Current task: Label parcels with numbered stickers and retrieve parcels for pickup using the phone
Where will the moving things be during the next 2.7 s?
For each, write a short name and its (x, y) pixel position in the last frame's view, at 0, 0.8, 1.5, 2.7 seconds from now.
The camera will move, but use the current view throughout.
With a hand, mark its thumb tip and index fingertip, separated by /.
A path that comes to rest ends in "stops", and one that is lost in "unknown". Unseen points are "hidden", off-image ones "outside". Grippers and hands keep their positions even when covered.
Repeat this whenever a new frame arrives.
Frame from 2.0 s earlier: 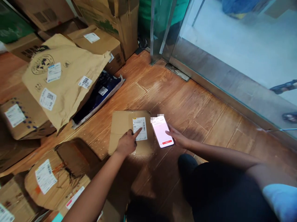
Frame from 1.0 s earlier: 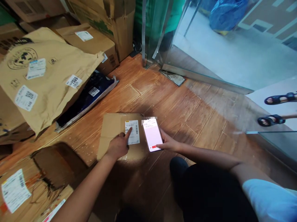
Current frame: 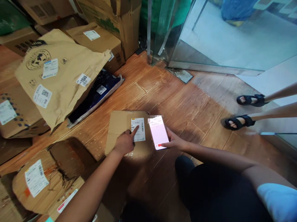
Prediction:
smartphone: (159, 133) (153, 145) (158, 143) (160, 138)
left hand: (132, 142)/(137, 126) (138, 131)/(144, 137) (136, 135)/(141, 134) (107, 131)/(109, 133)
right hand: (162, 146)/(158, 127) (159, 139)/(151, 137) (160, 133)/(155, 134) (165, 127)/(157, 131)

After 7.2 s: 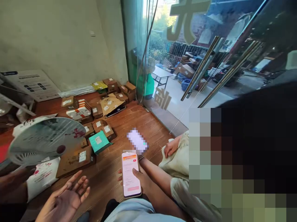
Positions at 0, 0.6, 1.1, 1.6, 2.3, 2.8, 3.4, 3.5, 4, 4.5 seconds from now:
smartphone: (131, 174) (68, 203) outside outside outside outside outside outside outside outside
left hand: (73, 181)/(80, 172) (56, 214)/(72, 192) outside/(25, 221) outside outside outside outside outside outside outside
right hand: (134, 169)/(125, 163) (70, 186)/(75, 185) (16, 220)/(30, 214) outside outside outside outside outside outside outside

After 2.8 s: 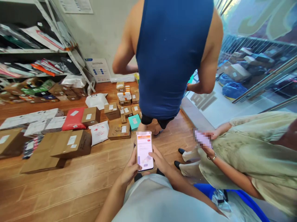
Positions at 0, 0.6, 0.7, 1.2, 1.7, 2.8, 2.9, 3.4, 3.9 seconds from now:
smartphone: (144, 151) (143, 152) (142, 152) (142, 150) (128, 146) (28, 137) (22, 134) outside outside
left hand: (141, 170)/(137, 144) (141, 157)/(137, 143) (141, 158)/(137, 143) (138, 168)/(135, 143) (123, 162)/(122, 140) (22, 147)/(24, 142) (14, 144)/(17, 140) outside outside
right hand: (149, 152)/(146, 146) (144, 163)/(144, 149) (143, 164)/(144, 149) (147, 143)/(144, 144) (139, 147)/(140, 135) (32, 128)/(27, 132) (24, 127)/(19, 130) outside outside

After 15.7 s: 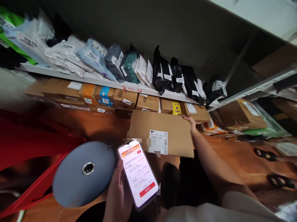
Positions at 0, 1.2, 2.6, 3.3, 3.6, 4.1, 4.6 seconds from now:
flat cardboard box with white label: (161, 133) (156, 134) (155, 135) (153, 135) stops
left hand: (123, 158)/(131, 153) (133, 172)/(129, 154) unknown
right hand: (184, 117)/(181, 118) (182, 118)/(177, 118) (180, 119)/(175, 118) (178, 119)/(173, 118) stops

